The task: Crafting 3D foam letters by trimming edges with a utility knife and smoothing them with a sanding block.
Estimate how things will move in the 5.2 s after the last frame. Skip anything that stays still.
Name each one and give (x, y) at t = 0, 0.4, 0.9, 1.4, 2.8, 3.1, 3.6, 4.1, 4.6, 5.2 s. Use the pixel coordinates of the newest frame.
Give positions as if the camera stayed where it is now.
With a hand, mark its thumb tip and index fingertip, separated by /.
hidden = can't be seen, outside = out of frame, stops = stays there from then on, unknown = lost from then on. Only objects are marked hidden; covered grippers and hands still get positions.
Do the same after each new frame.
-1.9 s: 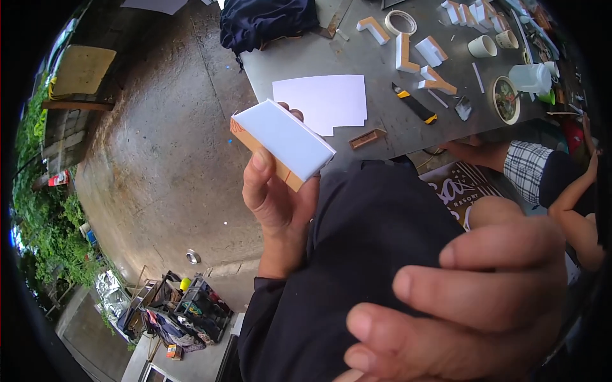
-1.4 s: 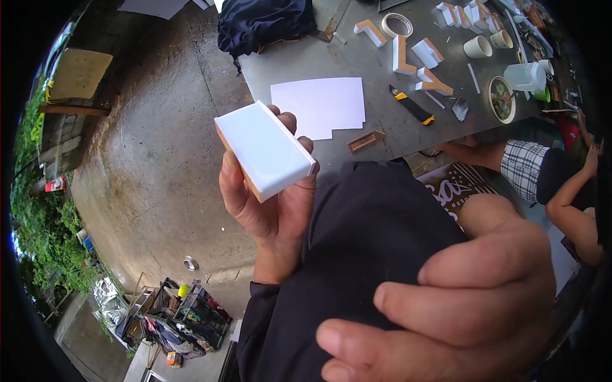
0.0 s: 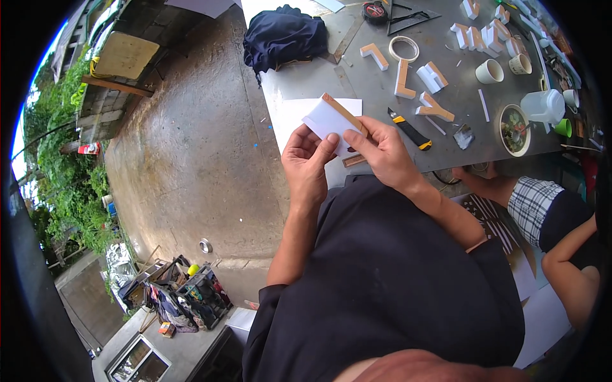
white and tan 3D letter I: (337, 118) (375, 86) stops
narrow white foam strip: (319, 132) (319, 145) (332, 138) (321, 124) (270, 154) (273, 151) (275, 148) (275, 145) (252, 146) (248, 159)
yellow and black utility knife: (410, 130) (410, 130) (410, 130) (405, 127) (326, 199) (328, 194) (328, 189) (330, 183) (328, 178) (337, 163)
left hand: (331, 133)/(320, 119) (305, 144)/(310, 128) (305, 132)/(312, 104) (292, 121)/(302, 95) (252, 163)/(244, 110) (256, 160)/(245, 108) (255, 156)/(246, 107) (255, 153)/(245, 103) (240, 161)/(211, 116) (264, 172)/(249, 139)
right hand: (349, 134)/(341, 129) (379, 91)/(381, 81) (376, 98)/(381, 85) (407, 136)/(413, 123) (333, 230)/(327, 162) (335, 221)/(325, 155) (336, 217)/(327, 152) (339, 213)/(332, 146) (339, 207)/(331, 142) (345, 188)/(343, 128)

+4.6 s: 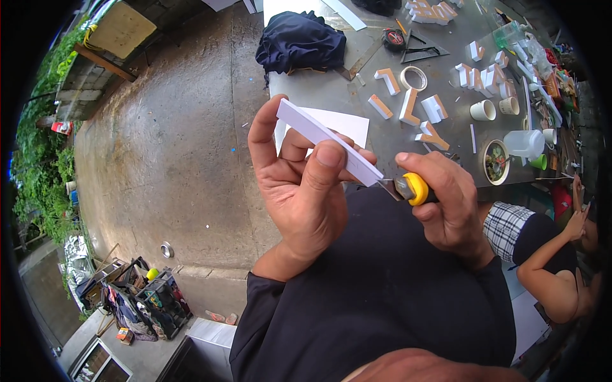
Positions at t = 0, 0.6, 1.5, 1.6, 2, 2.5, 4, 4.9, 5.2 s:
narrow white foam strip: (330, 140) (329, 154) (335, 132) (337, 141) (348, 133) (263, 179) (286, 179) (315, 182) (313, 183)
yellow and black utility knife: (415, 188) (418, 176) (482, 158) (537, 172) (329, 278) (384, 201) (368, 170) (327, 181) (334, 188)
left hand: (323, 155)/(269, 94) (347, 173)/(335, 132) (352, 150)/(343, 131) (353, 157)/(345, 140) (352, 144)/(344, 129) (272, 184)/(254, 169) (312, 165)/(269, 163) (319, 187)/(303, 174) (321, 188)/(299, 177)
right hand: (408, 217)/(402, 154) (407, 199)/(410, 143) (402, 173)/(405, 151) (406, 169)/(409, 151) (379, 309)/(394, 268) (381, 232)/(385, 175) (375, 191)/(365, 141) (344, 199)/(338, 181) (346, 198)/(336, 178)

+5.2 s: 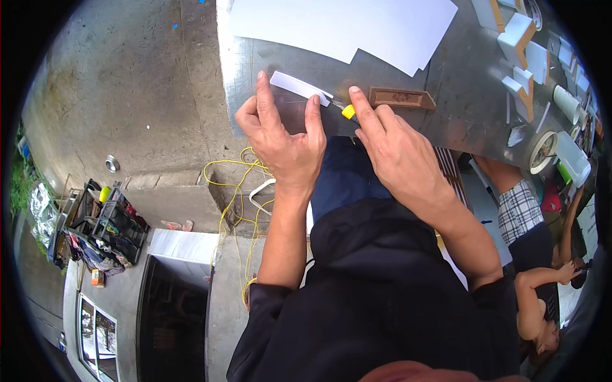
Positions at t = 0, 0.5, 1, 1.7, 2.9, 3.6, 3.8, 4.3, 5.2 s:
yellow and black utility knife: (350, 113) (354, 112) (358, 115) (352, 116) (353, 114) (362, 120) (362, 120) (365, 125) (342, 110)
left hand: (315, 101)/(267, 75) (333, 100)/(303, 75) (335, 101)/(303, 74) (324, 97)/(303, 74) (327, 96)/(302, 75) (326, 96)/(301, 75) (327, 95)/(303, 75) (320, 100)/(297, 82) (322, 104)/(297, 84)
right hand: (368, 135)/(357, 90) (371, 137)/(353, 92) (376, 148)/(355, 95) (389, 143)/(352, 95) (392, 142)/(352, 92) (399, 148)/(361, 97) (393, 146)/(363, 98) (388, 152)/(368, 105) (377, 149)/(343, 106)

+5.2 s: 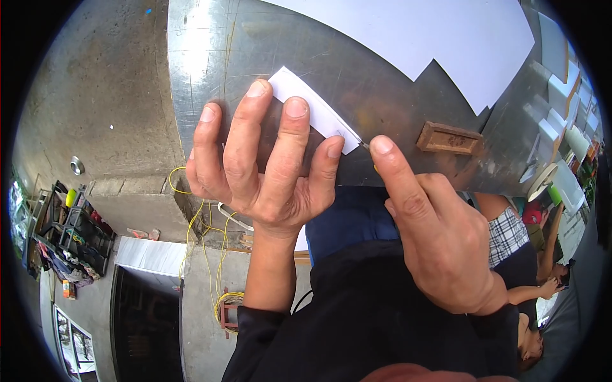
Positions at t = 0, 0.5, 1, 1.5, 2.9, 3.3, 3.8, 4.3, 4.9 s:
narrow white foam strip: (315, 110) (314, 110) (314, 107) (319, 106) (328, 107) (328, 107) (328, 106) (328, 104) (323, 107)
yellow and black utility knife: (368, 148) (361, 145) (360, 142) (357, 136) (359, 132) (359, 132) (361, 133) (369, 143) (370, 153)
left hand: (342, 139)/(304, 99) (345, 141)/(305, 100) (341, 142)/(301, 99) (345, 139)/(309, 88) (345, 130)/(312, 73) unknown
right hand: (407, 208)/(378, 149) (402, 202)/(374, 145) (409, 203)/(372, 145) (415, 210)/(368, 142) (420, 213)/(373, 138) (421, 213)/(373, 138) (423, 214)/(375, 141) (422, 219)/(382, 149) (414, 220)/(379, 159)

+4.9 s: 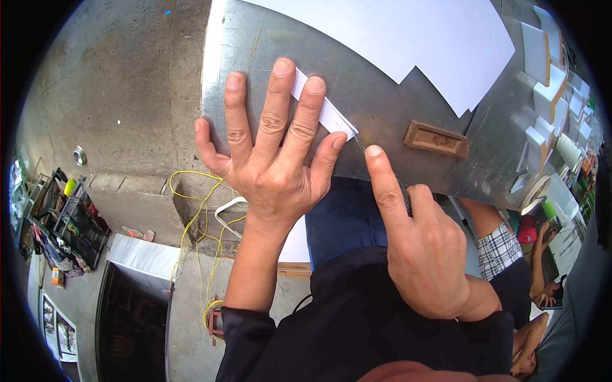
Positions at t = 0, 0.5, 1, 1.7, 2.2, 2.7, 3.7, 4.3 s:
yellow and black utility knife: (363, 150) (368, 154) (337, 128) (343, 126) (336, 116) (335, 110) (342, 116) (344, 119)
left hand: (342, 129)/(314, 83) (343, 138)/(305, 96) (349, 145)/(306, 103) (351, 147)/(310, 103) (344, 144)/(315, 109) (344, 138)/(320, 111) (346, 135)/(317, 106) (347, 135)/(316, 106)
right hand: (404, 215)/(371, 153) (400, 213)/(377, 153) (385, 185)/(350, 124) (387, 180)/(350, 117) (395, 180)/(347, 112) (400, 182)/(349, 106) (402, 184)/(354, 112) (402, 189)/(355, 118)

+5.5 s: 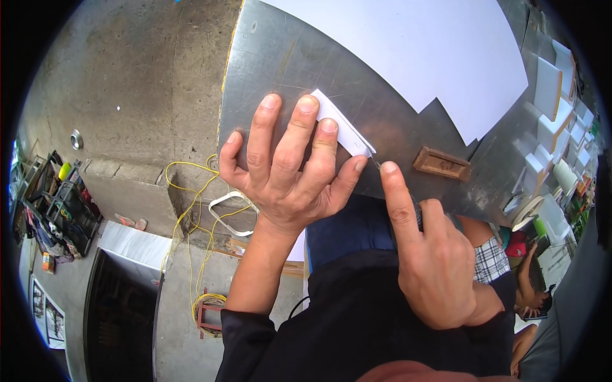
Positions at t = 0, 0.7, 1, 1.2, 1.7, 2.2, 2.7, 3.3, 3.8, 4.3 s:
narrow white foam strip: (342, 126) (342, 125) (342, 124) (342, 124) (341, 125) (339, 125) (340, 126) (342, 123) (335, 110) (310, 124)
yellow and black utility knife: (379, 166) (364, 145) (365, 149) (365, 148) (364, 141) (352, 131) (373, 159) (401, 203) (446, 190) (412, 170)
left hand: (361, 156)/(334, 124) (363, 159)/(335, 125) (362, 159)/(336, 125) (362, 158)/(336, 126) (363, 159)/(335, 127) (359, 157)/(334, 126) (360, 159)/(332, 126) (366, 161)/(335, 122) (311, 156)/(325, 113) (287, 145)/(300, 122)
right hand: (412, 225)/(385, 167) (396, 199)/(373, 140) (396, 202)/(372, 140) (396, 203)/(373, 140) (399, 198)/(372, 138) (405, 201)/(366, 134) (406, 220)/(379, 162) (419, 237)/(405, 181) (451, 222)/(454, 162) (433, 209)/(391, 164)

